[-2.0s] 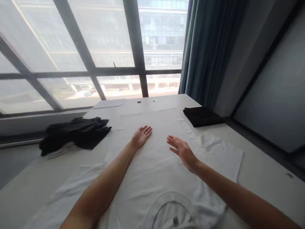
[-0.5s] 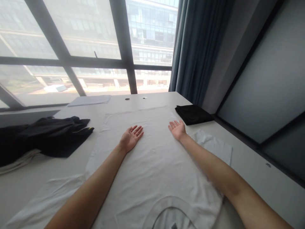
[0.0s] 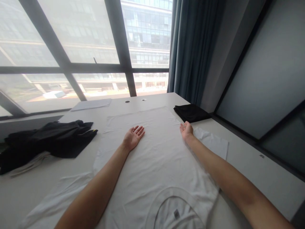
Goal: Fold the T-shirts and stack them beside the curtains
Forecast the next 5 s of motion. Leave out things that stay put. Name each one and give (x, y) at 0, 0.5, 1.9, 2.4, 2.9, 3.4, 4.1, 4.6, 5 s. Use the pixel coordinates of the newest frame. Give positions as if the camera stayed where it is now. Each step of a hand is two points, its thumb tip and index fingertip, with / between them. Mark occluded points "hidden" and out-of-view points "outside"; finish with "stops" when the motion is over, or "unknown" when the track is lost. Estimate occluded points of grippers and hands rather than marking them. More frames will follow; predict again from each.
white T-shirt: (152, 159) (154, 159) (154, 156) (154, 156) (154, 156) (154, 156) (149, 155) (149, 154) (155, 153)
left hand: (135, 129)/(137, 125) (135, 128)/(138, 125) (157, 136)/(160, 136) (160, 144)/(161, 136) (160, 144)/(161, 136) unknown
right hand: (185, 124)/(184, 121) (199, 139)/(195, 136) (184, 156)/(181, 146) (186, 152)/(183, 142) (191, 146)/(187, 136) (184, 156)/(180, 146) (218, 138)/(220, 134) (222, 140)/(222, 140) (217, 131)/(218, 131)

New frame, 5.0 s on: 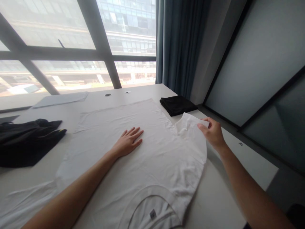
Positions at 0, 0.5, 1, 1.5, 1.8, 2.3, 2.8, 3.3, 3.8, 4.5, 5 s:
right hand: (199, 124)/(200, 124) (176, 145)/(178, 145) (164, 158)/(164, 154) (181, 128)/(175, 125) (174, 124)/(169, 123) (169, 137)/(167, 129) (167, 147)/(166, 135) (168, 143)/(169, 128) (167, 145)/(168, 133) (172, 130)/(171, 123) (163, 128)/(164, 121)

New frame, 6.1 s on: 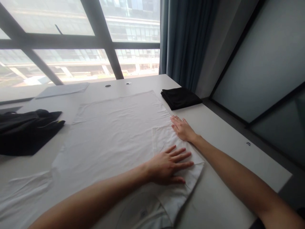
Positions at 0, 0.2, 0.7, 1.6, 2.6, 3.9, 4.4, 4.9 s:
white T-shirt: (126, 143) (126, 143) (128, 145) (133, 147) (133, 147) (133, 151) (121, 159) (131, 148)
left hand: (187, 185)/(196, 165) (186, 186)/(195, 165) (185, 175)/(192, 163) unknown
right hand: (173, 125)/(170, 118) (173, 122)/(170, 114) (167, 131)/(164, 123) (167, 133)/(163, 124) (169, 133)/(165, 125) (29, 204)/(34, 206) (25, 180)/(55, 176) (77, 165)/(81, 167)

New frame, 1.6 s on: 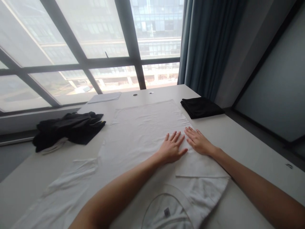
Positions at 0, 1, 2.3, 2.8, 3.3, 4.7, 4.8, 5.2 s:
white T-shirt: (153, 146) (153, 146) (155, 152) (149, 156) (155, 148) (154, 152) stops
right hand: (187, 139)/(183, 131) (189, 139)/(185, 132) (86, 178)/(87, 181) (89, 158)/(103, 160) (115, 156)/(116, 158) (118, 155)/(115, 148) (120, 157)/(117, 149) (159, 153)/(154, 146)

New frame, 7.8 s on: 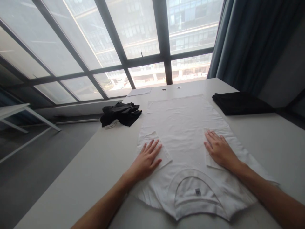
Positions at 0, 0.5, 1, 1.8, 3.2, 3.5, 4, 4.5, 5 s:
left hand: (160, 158)/(161, 143) (166, 170)/(172, 155) (167, 174)/(173, 158) (164, 166)/(164, 166) (165, 172)/(172, 158) (165, 171)/(172, 157) (164, 170)/(171, 155) (165, 169)/(171, 155) (164, 168)/(170, 154)
right hand: (206, 142)/(204, 133) (206, 142)/(206, 134) (204, 143)/(203, 134) (205, 144)/(203, 135) (204, 143)/(203, 134) (204, 143)/(203, 135) (204, 143)/(203, 134) (207, 138)/(208, 129) (222, 127)/(222, 121)

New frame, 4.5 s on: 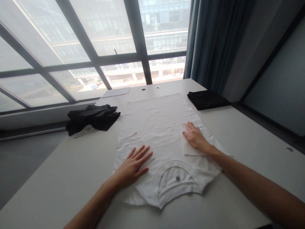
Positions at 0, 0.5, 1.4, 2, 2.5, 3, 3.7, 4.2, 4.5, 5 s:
white T-shirt: (161, 134) (161, 134) (161, 134) (161, 134) (161, 134) (161, 134) (166, 130) (163, 131) (163, 131) (165, 131)
left hand: (147, 168)/(153, 153) (147, 167)/(152, 153) (138, 155)/(140, 144) (136, 155)/(139, 144) (136, 154)/(139, 144) (174, 159)/(178, 153) (186, 151)/(187, 153) (181, 124)/(180, 123) (180, 122)/(179, 122) (199, 140)/(199, 129)
right hand: (184, 132)/(185, 124) (195, 121)/(195, 116) (195, 129)/(192, 123) (207, 114)/(201, 110) (189, 131)/(185, 123) (208, 114)/(203, 115) (200, 123)/(196, 117) (198, 128)/(194, 120) stops

